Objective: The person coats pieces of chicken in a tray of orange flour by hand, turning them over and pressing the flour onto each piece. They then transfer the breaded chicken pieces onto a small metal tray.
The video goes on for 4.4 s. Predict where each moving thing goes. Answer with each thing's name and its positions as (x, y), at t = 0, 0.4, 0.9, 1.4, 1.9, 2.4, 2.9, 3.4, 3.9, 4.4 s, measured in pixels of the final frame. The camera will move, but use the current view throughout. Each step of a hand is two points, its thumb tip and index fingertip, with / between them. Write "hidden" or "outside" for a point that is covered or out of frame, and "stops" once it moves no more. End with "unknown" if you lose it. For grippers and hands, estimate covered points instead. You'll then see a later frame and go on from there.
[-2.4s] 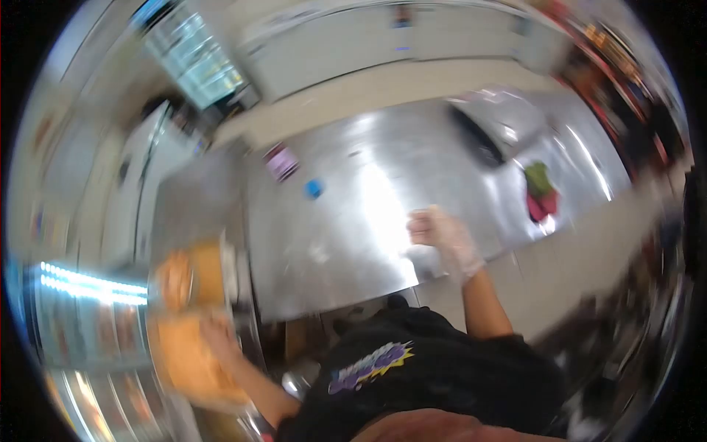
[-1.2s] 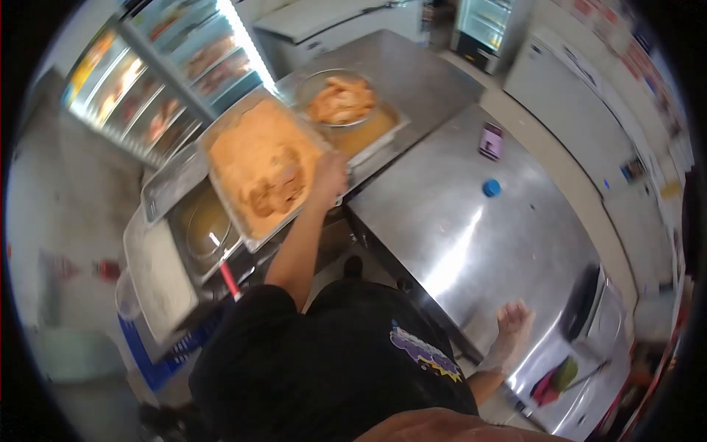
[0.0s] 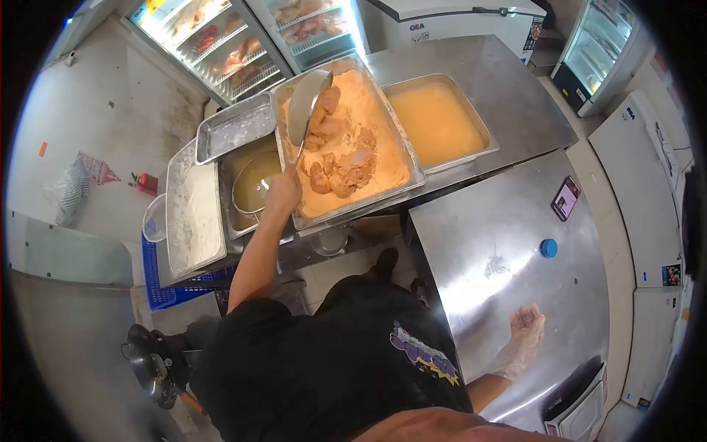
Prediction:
metal mesh strainer with wire handle: (308, 106) (282, 66) (432, 111) stops
batch of raw chicken pieces: (324, 115) (335, 127) (335, 127) (335, 127) (335, 127) (335, 127) hidden hidden hidden hidden
pile of raw chicken pieces: (344, 172) (344, 172) (344, 172) (344, 172) (344, 172) (344, 172) (344, 172) (344, 172) (344, 172) (316, 175)
left hand: (295, 172)/(292, 173) (301, 146)/(300, 143) (457, 166)/(462, 167) (435, 199)/(439, 204) (300, 226)/(308, 229) (300, 225)/(304, 229) stops
right hand: (544, 314)/(534, 307) (542, 320)/(532, 312) (537, 375)/(533, 365) (514, 294)/(510, 281) (298, 115)/(312, 107) (318, 95)/(327, 98) (332, 148)/(326, 137) (292, 113)/(296, 114) (316, 153)/(314, 142) (318, 179)/(302, 158)

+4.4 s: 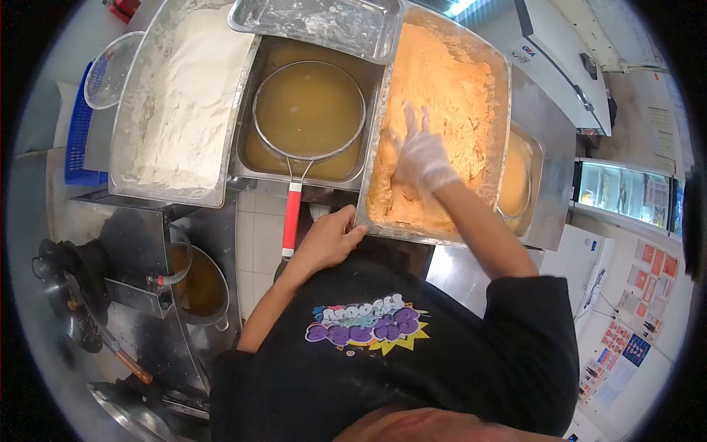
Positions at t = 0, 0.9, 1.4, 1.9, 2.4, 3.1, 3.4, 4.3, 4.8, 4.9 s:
pile of raw chicken pieces: (418, 186) (471, 193) (443, 189) (425, 188) (414, 186) (417, 157) (415, 161) (410, 152) (412, 161) (412, 161)
left hand: (363, 228)/(352, 229) (426, 397)/(439, 396) (497, 391)/(512, 369) (357, 215)/(337, 219) (358, 219)/(348, 232) (357, 217)/(351, 226) (358, 217)/(350, 228) (361, 219)/(360, 230) (362, 212)/(362, 224) (360, 213)/(359, 225)
right hand: (398, 169)/(391, 123) (450, 86)/(453, 83) (418, 172)/(424, 135) (392, 173)/(392, 114) (401, 126)/(413, 91) (387, 52)/(385, 39) (395, 116)/(384, 98) (409, 121)/(414, 74) (441, 126)/(433, 97) (443, 73)/(447, 54)

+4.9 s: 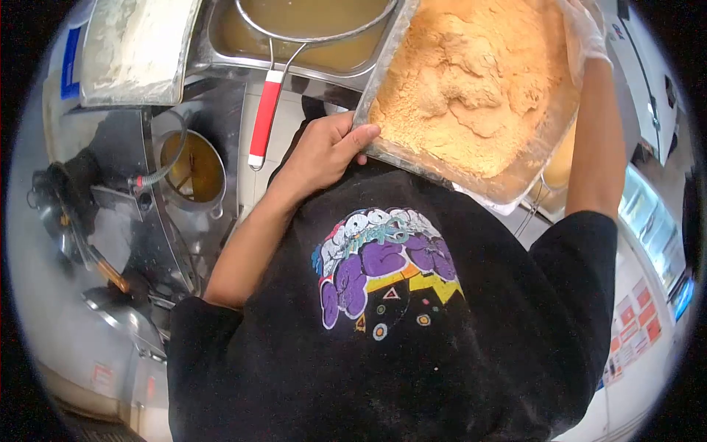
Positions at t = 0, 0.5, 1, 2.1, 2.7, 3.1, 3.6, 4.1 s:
pile of raw chicken pieces: (467, 80) (467, 80) (455, 94) (464, 50) (474, 70) (474, 74) (474, 81) (474, 87)
left hand: (373, 127)/(370, 141) (377, 130)/(370, 143) (382, 129)/(376, 142) (376, 114)/(366, 129) (378, 112)/(369, 120) stops
right hand: outside outside (447, 100)/(465, 49) outside (480, 24)/outside (428, 105)/(442, 50) (466, 45)/outside (536, 7)/outside

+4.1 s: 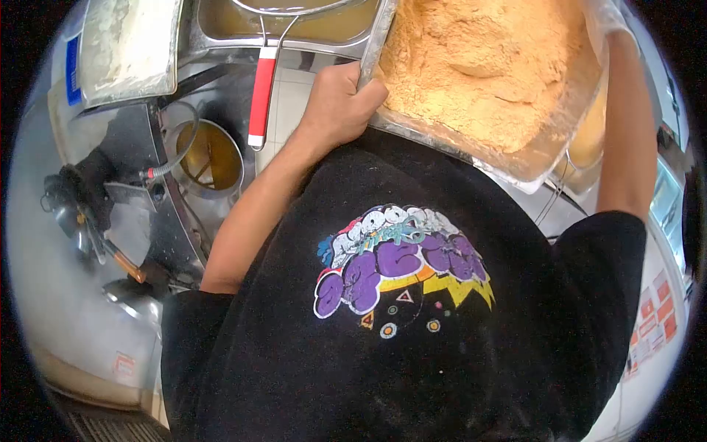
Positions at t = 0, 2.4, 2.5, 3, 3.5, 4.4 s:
pile of raw chicken pieces: (486, 46) (477, 50) (449, 46) hidden hidden (480, 42)
left hand: (381, 82)/(375, 91) (389, 89)/(383, 92) stops

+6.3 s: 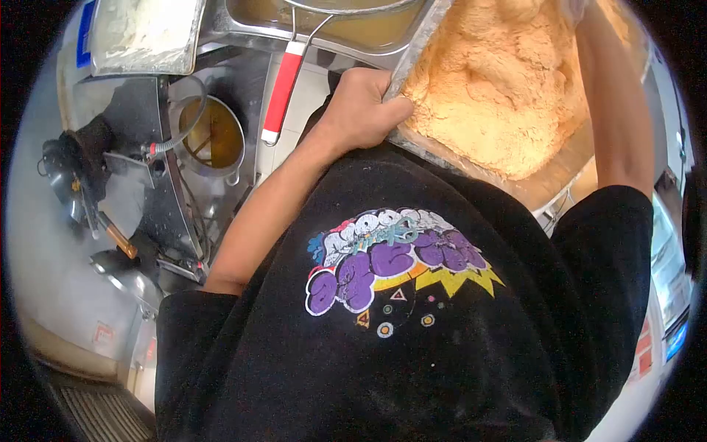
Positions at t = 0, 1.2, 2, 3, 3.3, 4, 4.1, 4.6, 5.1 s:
pile of raw chicken pieces: (510, 50) hidden (514, 65) hidden hidden (513, 90) (507, 88) hidden hidden
right hand: outside (497, 31)/(530, 5) (581, 42)/(584, 31) (508, 29)/(534, 17) (516, 43)/(537, 34) (510, 90)/(524, 70) (497, 80)/(510, 59) (496, 19)/outside (491, 16)/outside

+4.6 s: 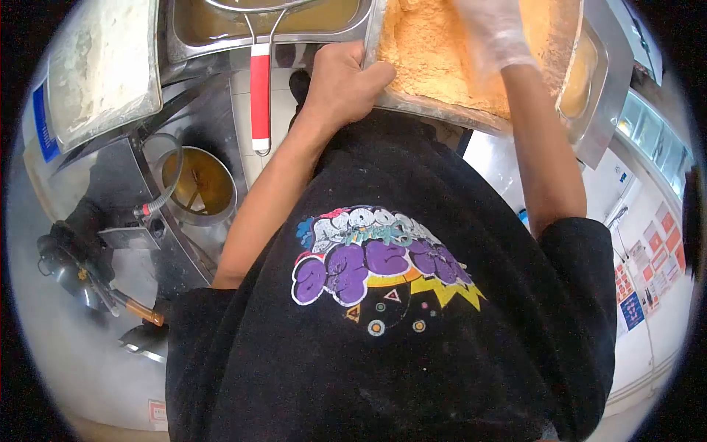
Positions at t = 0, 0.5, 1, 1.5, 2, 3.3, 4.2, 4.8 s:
pile of raw chicken pieces: hidden hidden hidden outside outside outside outside (459, 1)
left hand: (387, 67)/(386, 67) (385, 70)/(386, 68) (386, 64)/(382, 65) (458, 216)/(470, 179) (440, 377)/(473, 342) (386, 72)/(378, 74) (386, 65)/(375, 74) (387, 66)/(380, 68)
right hand: outside outside (478, 33)/outside unknown

